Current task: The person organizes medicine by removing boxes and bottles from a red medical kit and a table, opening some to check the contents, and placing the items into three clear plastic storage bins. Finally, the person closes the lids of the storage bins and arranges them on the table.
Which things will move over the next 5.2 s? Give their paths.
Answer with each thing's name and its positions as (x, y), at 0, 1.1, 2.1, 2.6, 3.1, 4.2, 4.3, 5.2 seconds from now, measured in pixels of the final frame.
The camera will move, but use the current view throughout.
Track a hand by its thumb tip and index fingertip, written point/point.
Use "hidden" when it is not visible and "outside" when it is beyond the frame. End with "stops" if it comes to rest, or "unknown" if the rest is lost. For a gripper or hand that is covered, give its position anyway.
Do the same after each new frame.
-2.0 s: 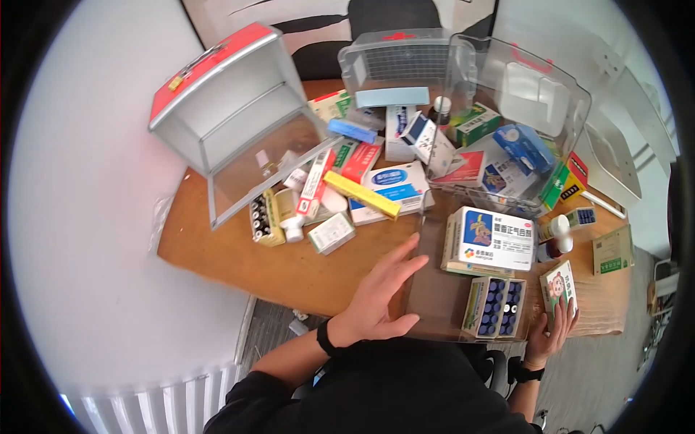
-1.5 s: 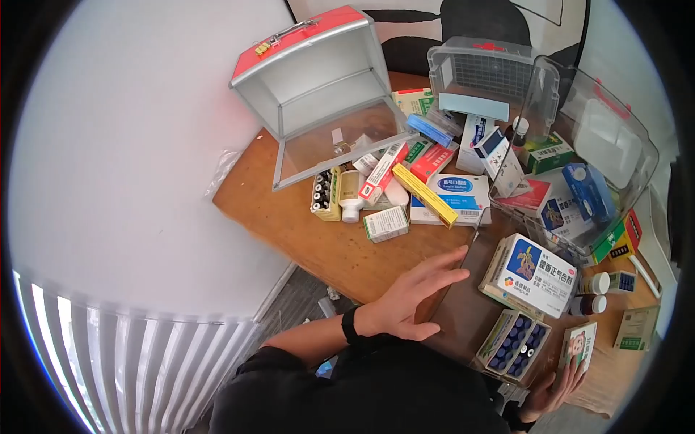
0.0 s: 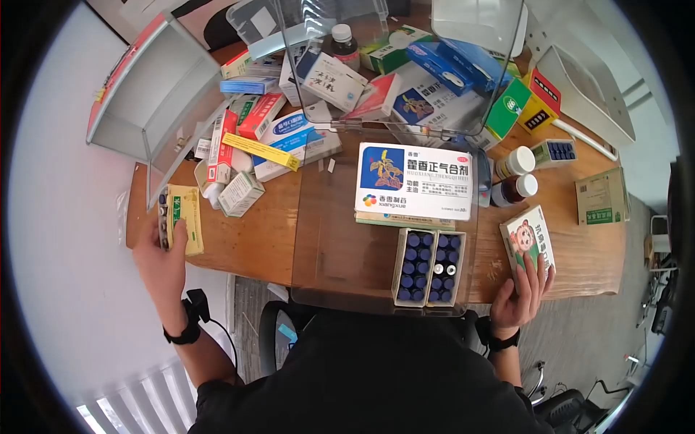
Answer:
yellow carton of dark vials: (180, 219) (181, 216) (171, 190) (185, 212) stops
white and navy box with black calligraphy: (331, 79) (331, 79) (331, 79) (331, 79) (333, 83) (311, 105) stops
left hand: (178, 224)/(165, 213) (186, 219)/(172, 213) (191, 205)/(178, 191) (235, 124)/(237, 98) (303, 93)/(325, 54) (273, 129)/(274, 83) (265, 135)/(268, 89) (270, 236)/(258, 210)
right hand: (513, 277)/(521, 265) (519, 278)/(521, 264) (523, 274)/(523, 257) (522, 276)/(521, 260) (521, 278)/(522, 264) (516, 276)/(521, 263) (530, 280)/(538, 269) (596, 215)/(601, 209)

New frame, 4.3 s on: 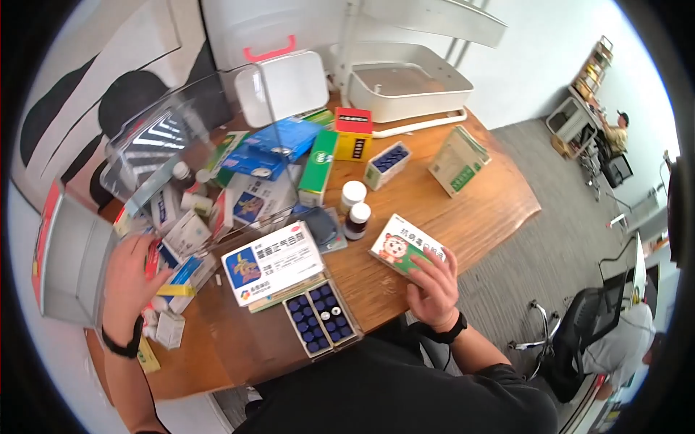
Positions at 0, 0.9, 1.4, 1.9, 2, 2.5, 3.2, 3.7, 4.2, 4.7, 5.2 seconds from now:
red and yellow medicine box: (353, 135) (353, 135) (353, 135) (353, 135) (353, 135) (351, 134) (325, 130) (267, 339) stops
left hand: (163, 276)/(149, 240) (196, 347)/(177, 331) (272, 391)/(245, 364) (270, 377)/(251, 359) (269, 377)/(252, 360) (270, 377)/(254, 362) (265, 384)/(240, 364) (264, 387)/(231, 364) (266, 374)/(242, 326) (266, 388)/(242, 329) (245, 385)/(210, 354)
right hand: (420, 274)/(417, 263) (462, 178)/(466, 170) (422, 256)/(427, 242) (399, 170)/(387, 145) (398, 171)/(387, 144) (359, 137)/(352, 110) (353, 166)/(342, 83) (287, 365)/(249, 330) (334, 322)/(315, 302) (386, 260)/(381, 243) (338, 149)/(314, 136)

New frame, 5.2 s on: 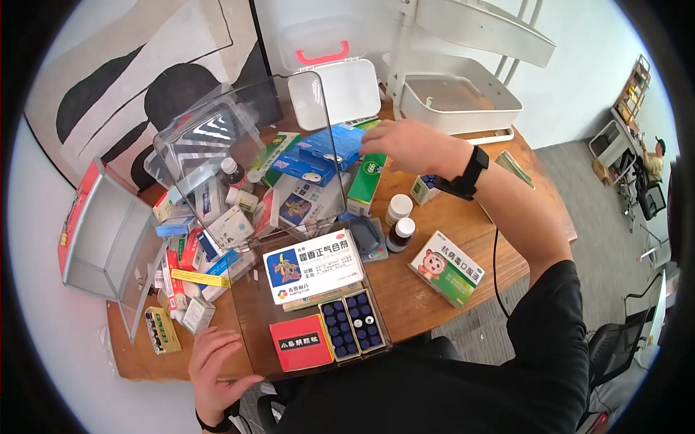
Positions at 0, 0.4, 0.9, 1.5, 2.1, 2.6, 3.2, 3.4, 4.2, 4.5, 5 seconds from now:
green 999 medicine box: (366, 181) (375, 163) (311, 281) (253, 322) (262, 334) stops
brown bottle with white cap: (401, 234) (401, 234) (401, 234) (401, 234) (401, 234) (401, 234) (404, 231) (375, 230) (242, 280) stops
left hand: (266, 379)/(237, 345) (263, 368)/(239, 336) (234, 367)/(206, 346) (223, 383)/(197, 367) (250, 315)/(243, 287) (257, 319)/(253, 291) (225, 336)/(212, 312) (222, 339)/(208, 317) (221, 340)/(206, 318) (180, 244)/(175, 201) (260, 422)/(222, 328)
right hand: (389, 161)/(366, 146) (402, 153)/(383, 133) (367, 242)/(318, 231) (252, 301)/(235, 300) (327, 279)/(298, 269) (413, 238)/(409, 212) (408, 231)/(411, 212) (385, 232)/(379, 209) (238, 275)/(231, 259) (330, 113)/(332, 97) (415, 376)/(366, 285)

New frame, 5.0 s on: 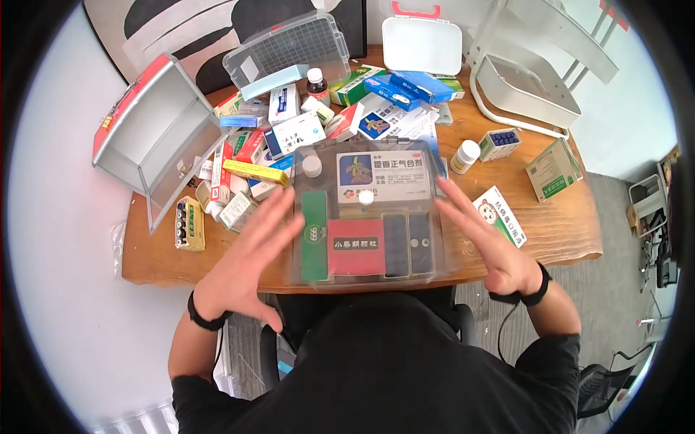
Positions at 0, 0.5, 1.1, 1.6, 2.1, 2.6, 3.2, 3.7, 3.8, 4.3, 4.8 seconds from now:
brown bottle with white cap: (312, 170) (312, 170) (312, 170) (312, 170) (313, 172) (298, 164) (254, 226) (259, 224) (258, 224) (264, 215) (264, 216)
white bottle with yellow label: (465, 156) (465, 156) (465, 156) (465, 156) (465, 156) (465, 156) (462, 161) (303, 170) (311, 175) stops
left hand: (286, 329)/(285, 202) (313, 242)/(311, 208) (313, 253)/(303, 204) (293, 254)/(291, 198) (307, 185)/(305, 152) (291, 174)/(289, 141) (248, 232)/(244, 210) (255, 232)/(248, 209) (255, 232)/(247, 208) (259, 225)/(251, 200) (247, 240)/(249, 225)
right hand: (485, 283)/(449, 188) (422, 223)/(413, 202) (423, 232)/(418, 199) (427, 258)/(444, 191) (457, 141)/(447, 120) (438, 37)/(443, 41) (470, 171)/(463, 152) (320, 170)/(309, 155) (321, 176)/(305, 159) (359, 24)/outside (418, 278)/(408, 254)

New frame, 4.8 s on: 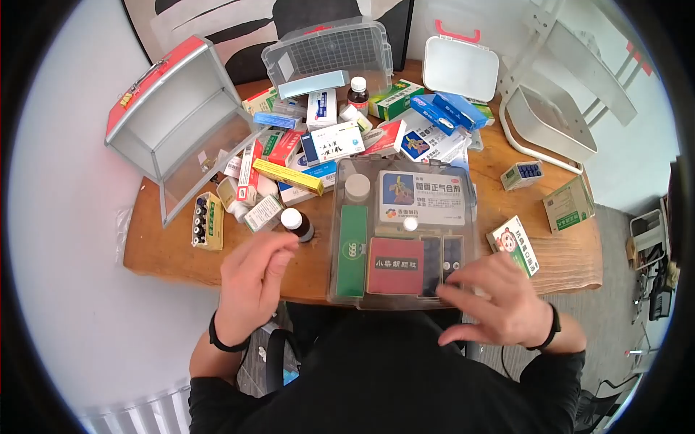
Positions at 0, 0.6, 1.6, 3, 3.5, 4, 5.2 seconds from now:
smoky transparent storage box with hinged lid: (404, 232) (404, 237) (603, 298) (591, 202) (595, 206) stops
white case with clear lid and pink handle: (460, 65) (460, 65) (460, 65) (460, 65) (460, 65) (458, 70) (485, 224)
left hand: (289, 252)/(292, 236) (348, 274)/(349, 244) (382, 340)/(397, 264) (370, 302)/(372, 264) (348, 286)/(344, 275) (348, 276)/(341, 272) (352, 344)/(312, 306)
right hand: (460, 302)/(457, 280) (456, 259)/(445, 241) (611, 358)/(607, 339) (603, 225)/(594, 229) (576, 188)/(577, 174) (482, 67)/(495, 73) (589, 215)/(584, 172)

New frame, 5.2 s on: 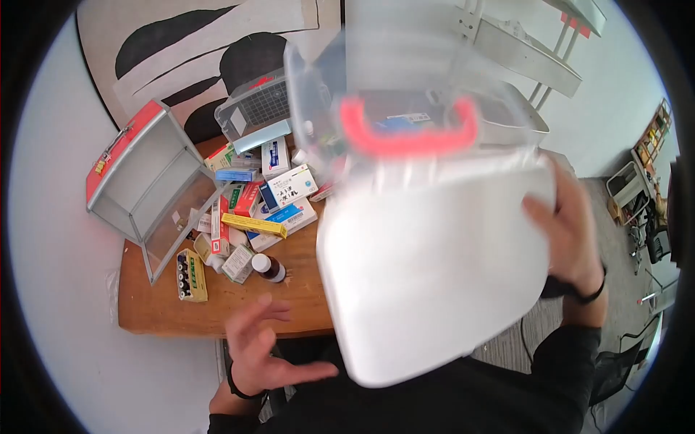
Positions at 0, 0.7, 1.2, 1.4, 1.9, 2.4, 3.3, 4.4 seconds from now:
white case with clear lid and pink handle: (429, 233) (373, 301) (373, 304) (375, 304) (374, 305) (378, 291) (378, 279) (379, 282)
beige and green medicine box: (530, 186) (530, 186) (530, 186) (530, 186) (530, 186) (530, 186) (530, 186) (508, 164)
left hand: (332, 362)/(278, 328) (339, 367)/(329, 337) (333, 366)/(330, 344) (336, 367)/(330, 341) (326, 366)/(323, 347) (328, 359)/(323, 333) (330, 347)/(323, 320) (330, 351)/(313, 301)
right hand: (526, 198)/(513, 159) (442, 277)/(442, 263) (477, 253)/(488, 228) (439, 229)/(440, 214) (416, 227)/(409, 192) (426, 211)/(420, 178) (502, 188)/(505, 162) (537, 167)/(534, 138)

